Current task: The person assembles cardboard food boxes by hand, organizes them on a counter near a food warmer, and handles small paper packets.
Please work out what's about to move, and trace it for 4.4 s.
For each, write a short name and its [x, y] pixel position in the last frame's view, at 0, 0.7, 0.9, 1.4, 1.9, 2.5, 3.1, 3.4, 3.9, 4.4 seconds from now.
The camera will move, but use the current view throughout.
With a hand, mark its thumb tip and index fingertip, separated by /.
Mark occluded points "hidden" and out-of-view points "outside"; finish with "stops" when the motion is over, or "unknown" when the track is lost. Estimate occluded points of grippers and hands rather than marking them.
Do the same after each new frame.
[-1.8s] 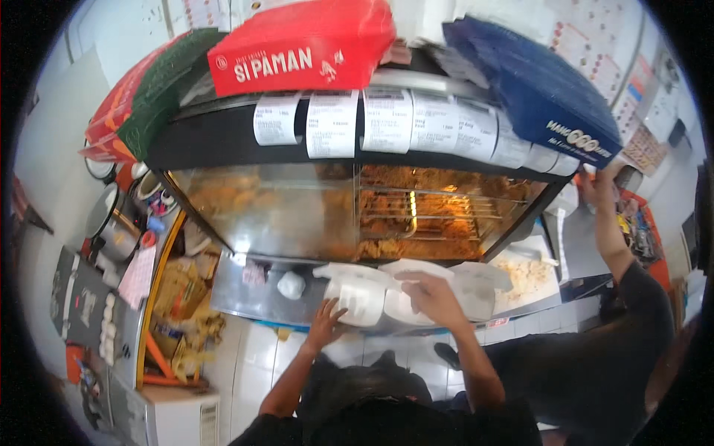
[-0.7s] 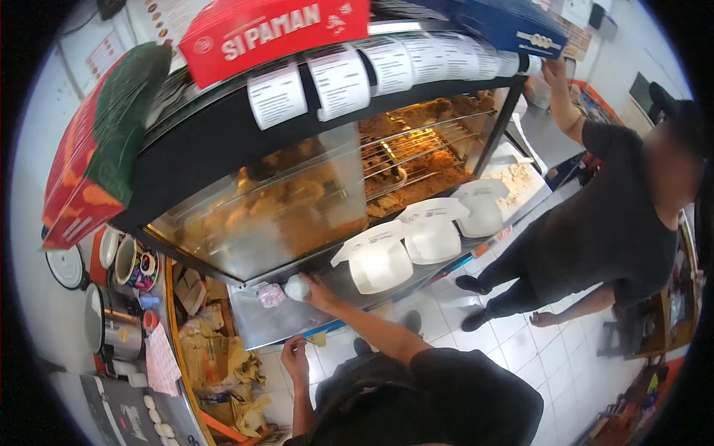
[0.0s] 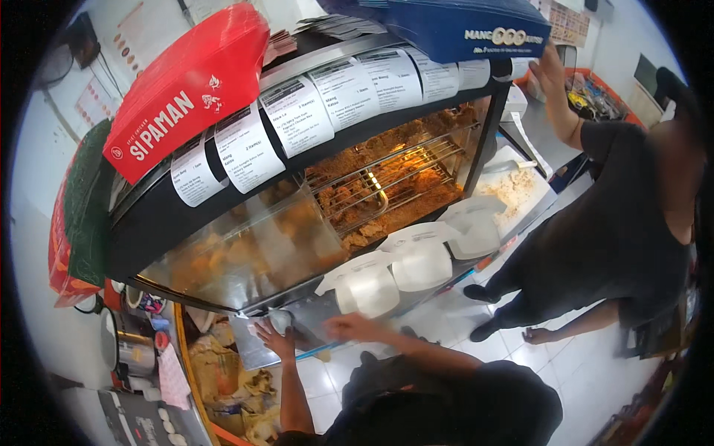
left hand: [290, 327]/[270, 316] [362, 316]/[347, 311] [352, 334]/[336, 329] [335, 349]/[323, 343] [272, 387]/[267, 383] [249, 412]/[246, 408] [262, 418]/[259, 414] [259, 415]/[256, 411] [248, 413]/[245, 408] [193, 436]/[186, 427]
right hand: [337, 328]/[329, 319] [454, 147]/[466, 119] [416, 138]/[419, 104] [393, 136]/[371, 100] [88, 142]/[102, 131] [79, 138]/[107, 121] [77, 158]/[84, 143] [92, 120]/[100, 114] [61, 125]/[70, 113] unknown

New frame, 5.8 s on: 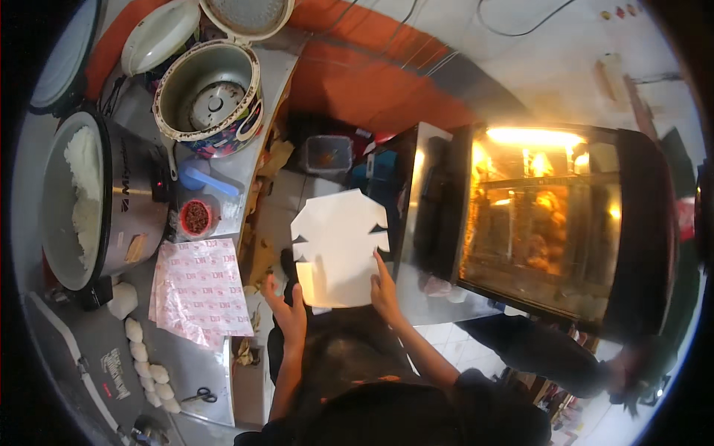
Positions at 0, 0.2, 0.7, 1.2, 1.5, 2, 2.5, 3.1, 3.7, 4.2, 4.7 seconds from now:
red and green cardboard food box: [339, 248] [303, 228] [334, 221] [303, 250] [329, 312] [400, 371] [472, 367] [505, 377] [517, 362] [503, 358] [502, 346]
left hand: [299, 287]/[279, 277] [321, 265]/[306, 252] [325, 230]/[321, 229] [290, 296]/[289, 297] [306, 350]/[303, 346] [382, 402]/[376, 398] [437, 393]/[445, 388] [510, 361]/[510, 348] [526, 357]/[524, 354] [517, 360]/[516, 353] [499, 345]/[499, 340]
right hand: [373, 278]/[374, 253] [339, 260]/[334, 237] [363, 216]/[358, 211] [321, 285]/[319, 268] [325, 359]/[328, 344] [393, 411]/[395, 404] [497, 366]/[496, 355] [519, 378]/[529, 371] [518, 367]/[530, 366] [506, 363]/[516, 359] [517, 344]/[521, 338]

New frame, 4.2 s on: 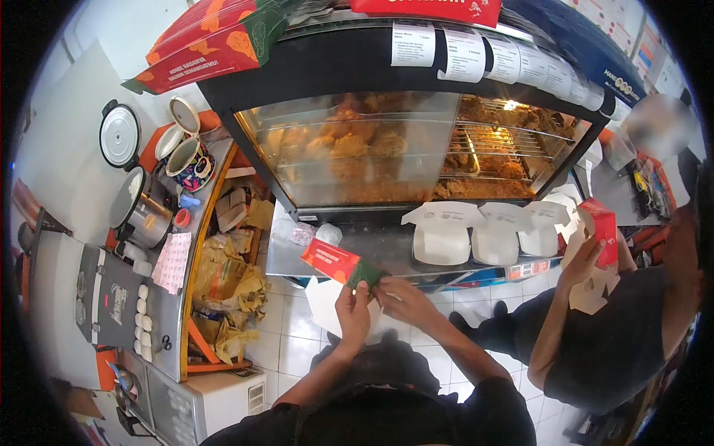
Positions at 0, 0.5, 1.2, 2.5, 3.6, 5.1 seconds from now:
red and green cardboard food box: [344, 284] [373, 285] [381, 233] stops
left hand: [359, 282]/[363, 276] [357, 277]/[360, 273] [349, 274]/[361, 273] [242, 282]/[251, 276] [148, 307]/[150, 265] [327, 351]/[331, 352]
right hand: [383, 309]/[376, 291] [400, 280]/[399, 268] [395, 217]/[392, 205] outside unknown

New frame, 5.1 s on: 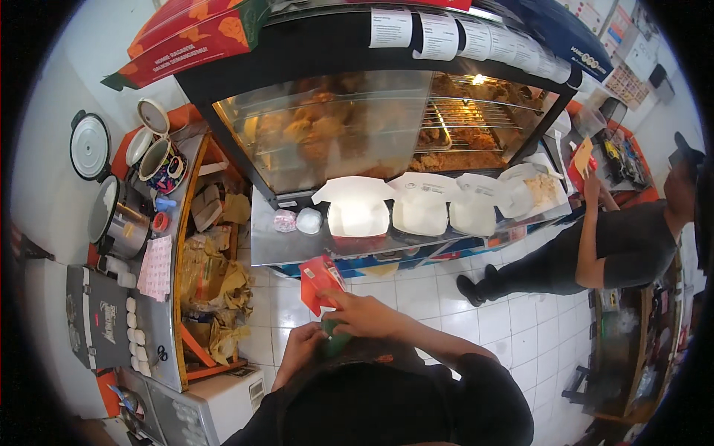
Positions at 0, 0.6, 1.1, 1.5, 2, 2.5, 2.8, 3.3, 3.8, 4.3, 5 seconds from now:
red and green cardboard food box: [325, 295] [334, 287] [335, 283] [329, 281] [338, 273] [348, 251] [342, 256] [326, 275] [296, 235] [288, 253] [293, 242]
left hand: [325, 332]/[330, 333] [346, 339]/[350, 330] [342, 328]/[354, 314] [343, 317]/[351, 300] [308, 247]/[319, 243] [336, 255]/[348, 253] [333, 255]/[345, 255] [285, 272]/[290, 264] [284, 274]/[289, 263] [296, 278]/[292, 272] [288, 284]/[295, 285]
right hand: [338, 331]/[329, 320] [369, 259]/[363, 252] [346, 244]/[341, 232] [349, 257]/[342, 238] [370, 291]/[357, 277] [376, 279]/[370, 265] [368, 277]/[357, 268] [347, 296]/[341, 263] [295, 219]/[290, 215] [289, 224]/[285, 221] [301, 301]/[296, 297]

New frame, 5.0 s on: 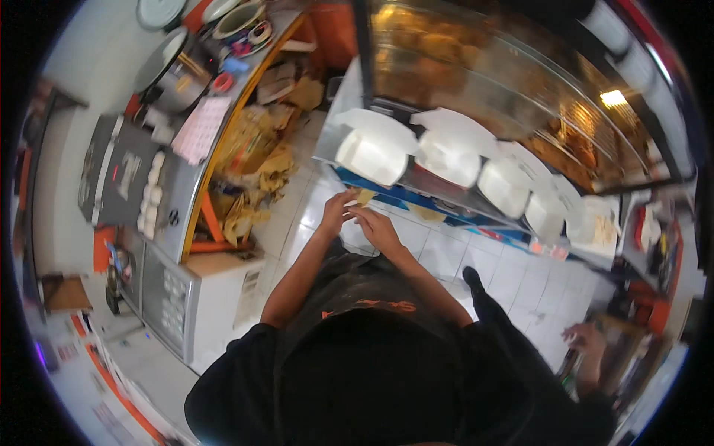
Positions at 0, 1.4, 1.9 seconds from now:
left hand: [347, 191]/[353, 194] [163, 227]/[163, 234] [159, 212]/[159, 213]
right hand: [358, 216]/[354, 209] [156, 216]/[158, 200] [159, 205]/[157, 201]

